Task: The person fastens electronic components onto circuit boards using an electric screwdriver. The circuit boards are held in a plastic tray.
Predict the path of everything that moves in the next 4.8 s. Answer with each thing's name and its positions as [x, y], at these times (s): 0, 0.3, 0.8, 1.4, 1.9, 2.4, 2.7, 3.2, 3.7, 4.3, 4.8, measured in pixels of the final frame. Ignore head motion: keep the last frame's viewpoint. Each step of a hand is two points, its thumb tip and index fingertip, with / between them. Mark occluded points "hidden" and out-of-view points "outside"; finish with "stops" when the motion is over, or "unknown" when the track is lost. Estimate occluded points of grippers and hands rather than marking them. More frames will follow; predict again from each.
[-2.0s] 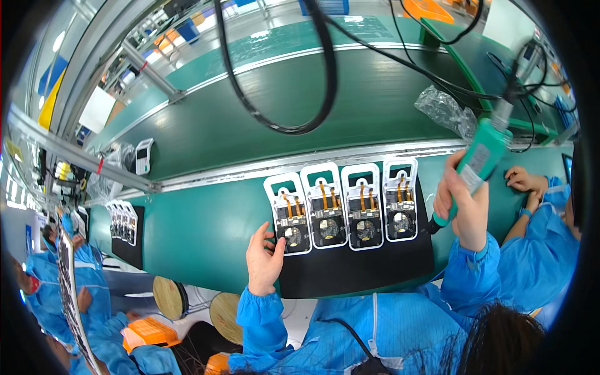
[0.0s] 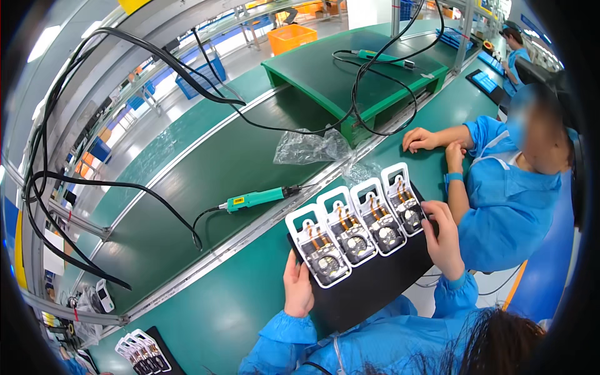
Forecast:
black tray with four white circuit board housings: [366, 248] [392, 215] [412, 197] [458, 117] stops
black tray with four white circuit board housings: [146, 354] [146, 354] [146, 354] [146, 354] [154, 357] [176, 350] [211, 327] [264, 290] [285, 276] stops
left hand: [307, 262]/[298, 245] [352, 245]/[338, 228] [361, 229]/[347, 213] [232, 307]/[225, 300] outside outside [252, 343]/[253, 340] [337, 302]/[351, 302] [364, 288]/[383, 289] [326, 268]/[349, 264] [299, 282]/[312, 278]
right hand: [426, 225]/[426, 209] [459, 339]/[455, 343] [461, 286]/[465, 284] [297, 320]/[291, 318] [279, 315]/[274, 312] [281, 304]/[280, 300] [346, 185]/[342, 182] [358, 175]/[356, 165] [356, 168]/[356, 164] [353, 174]/[351, 171] [317, 301]/[312, 297]

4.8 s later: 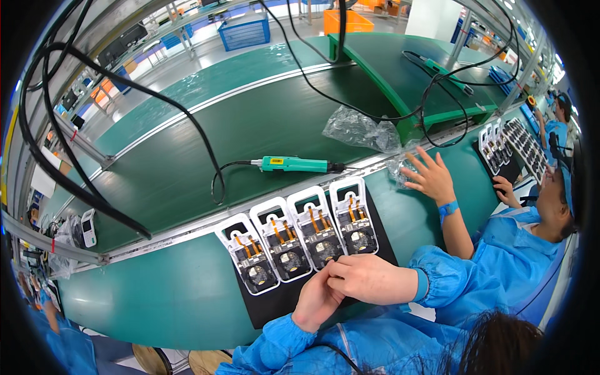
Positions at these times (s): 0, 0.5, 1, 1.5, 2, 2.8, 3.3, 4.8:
green electric screwdriver: [294, 165] [289, 164] [298, 159] [324, 146] [335, 179] [311, 206] [316, 251] [313, 250]
left hand: [326, 264]/[341, 262] [309, 286]/[324, 289] [284, 290]/[284, 307] [312, 273]/[317, 280] [298, 285]/[302, 284] [292, 290]/[286, 287] [293, 290]/[288, 284] [269, 281]/[257, 266]
right hand: [346, 287]/[342, 282] [302, 172]/[297, 160] [295, 168]/[297, 150] [326, 164]/[333, 146] [359, 168]/[323, 185] [283, 223]/[274, 221] [296, 286]/[283, 261] [279, 278]/[276, 257]

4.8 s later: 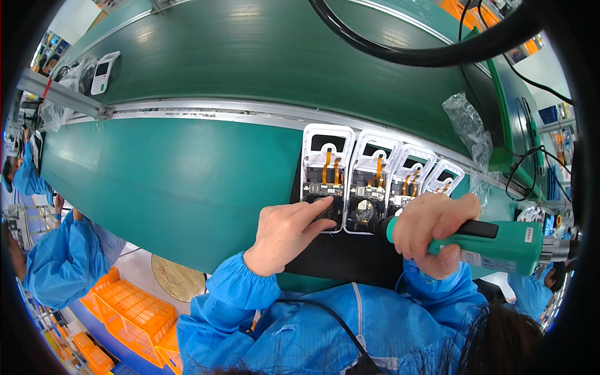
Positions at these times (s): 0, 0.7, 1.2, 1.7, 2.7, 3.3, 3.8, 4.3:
green electric screwdriver: [467, 240] [449, 227] [448, 226] [439, 227] [423, 231] [436, 288] [409, 250] [468, 273]
left hand: [329, 223]/[329, 199] [328, 223]/[330, 196] [328, 223]/[329, 196] [328, 224]/[329, 197] [270, 204]/[286, 205] [325, 245]/[333, 264] [321, 249]/[333, 254] [315, 236]/[322, 236]
right hand: [441, 262]/[443, 231] [417, 247]/[415, 224] [408, 245]/[415, 215] [389, 241]/[404, 220] [375, 247]/[381, 215] [417, 324]/[408, 296] [357, 259]/[361, 245] [446, 290]/[429, 271]

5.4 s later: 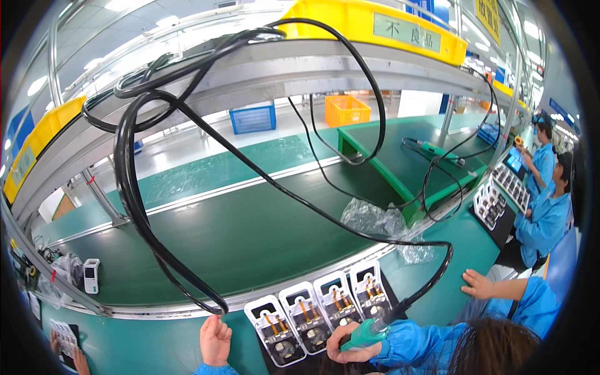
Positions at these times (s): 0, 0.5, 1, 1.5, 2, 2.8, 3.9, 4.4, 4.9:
green electric screwdriver: [364, 336] [355, 342] [335, 347] [334, 345] [342, 346] [344, 344] [350, 331] [329, 343] [330, 347]
left hand: [212, 316]/[220, 319] [209, 320]/[218, 317] [207, 256]/[205, 272] [260, 189]/[261, 204] [293, 169]/[298, 171] [298, 175]/[301, 176] outside stops
right hand: [342, 359]/[335, 350] [336, 362]/[328, 355] [319, 364]/[321, 351] [315, 365]/[311, 355] [321, 367]/[315, 355] [322, 366]/[319, 354] [349, 341]/[338, 332] [327, 362]/[314, 347] [326, 360]/[318, 349]

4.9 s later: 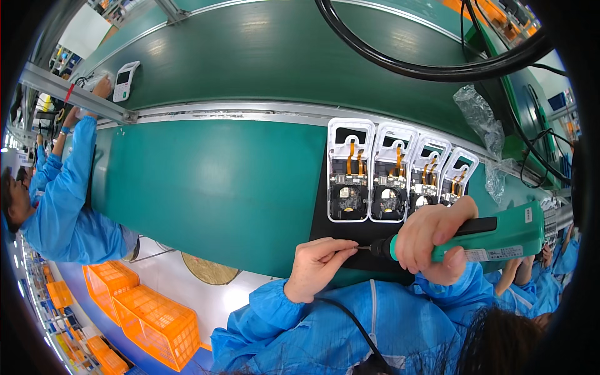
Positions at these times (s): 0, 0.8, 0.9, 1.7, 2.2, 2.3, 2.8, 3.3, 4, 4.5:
green electric screwdriver: [472, 238] [430, 194] [424, 193] [389, 198] [363, 201] [369, 206] [490, 215] [513, 220] [519, 231] [513, 239]
left hand: [351, 251]/[353, 242] [333, 237]/[336, 206] [333, 238]/[337, 206] [335, 238]/[339, 210] [337, 236]/[342, 209] [337, 235]/[342, 208] [357, 261]/[366, 244] [370, 235]/[376, 257] [377, 228]/[374, 255] [387, 237]/[389, 244]
right hand: [463, 257]/[444, 230] [423, 204]/[408, 175] [411, 206]/[400, 173] [349, 215]/[354, 183] [323, 219]/[343, 193] [325, 214]/[345, 189] [509, 219]/[485, 186] [523, 233]/[505, 204] [518, 253]/[507, 223] [495, 276]/[499, 236]

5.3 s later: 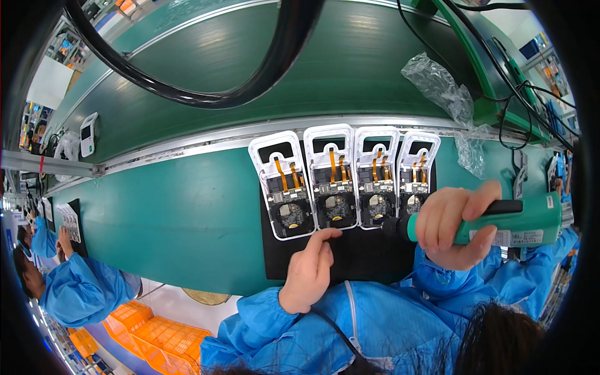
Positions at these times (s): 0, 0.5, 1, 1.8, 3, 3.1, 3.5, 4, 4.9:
green electric screwdriver: [486, 223] [468, 210] [474, 206] [469, 205] [455, 223] [451, 230] [441, 234] [479, 225] [464, 258]
left hand: [329, 246]/[340, 232] [323, 233]/[337, 201] [328, 224]/[346, 208] [347, 228]/[344, 193] [349, 228]/[346, 190] [348, 228]/[346, 190] [349, 226]/[344, 190] [339, 257]/[351, 246] [339, 246]/[355, 255]
right hand: [493, 248]/[473, 213] [465, 229]/[449, 195] [477, 226]/[459, 194] [441, 233]/[449, 191] [414, 236]/[416, 213] [397, 241]/[407, 225] [383, 240]/[394, 220] [482, 235]/[462, 200] [423, 285]/[440, 247]

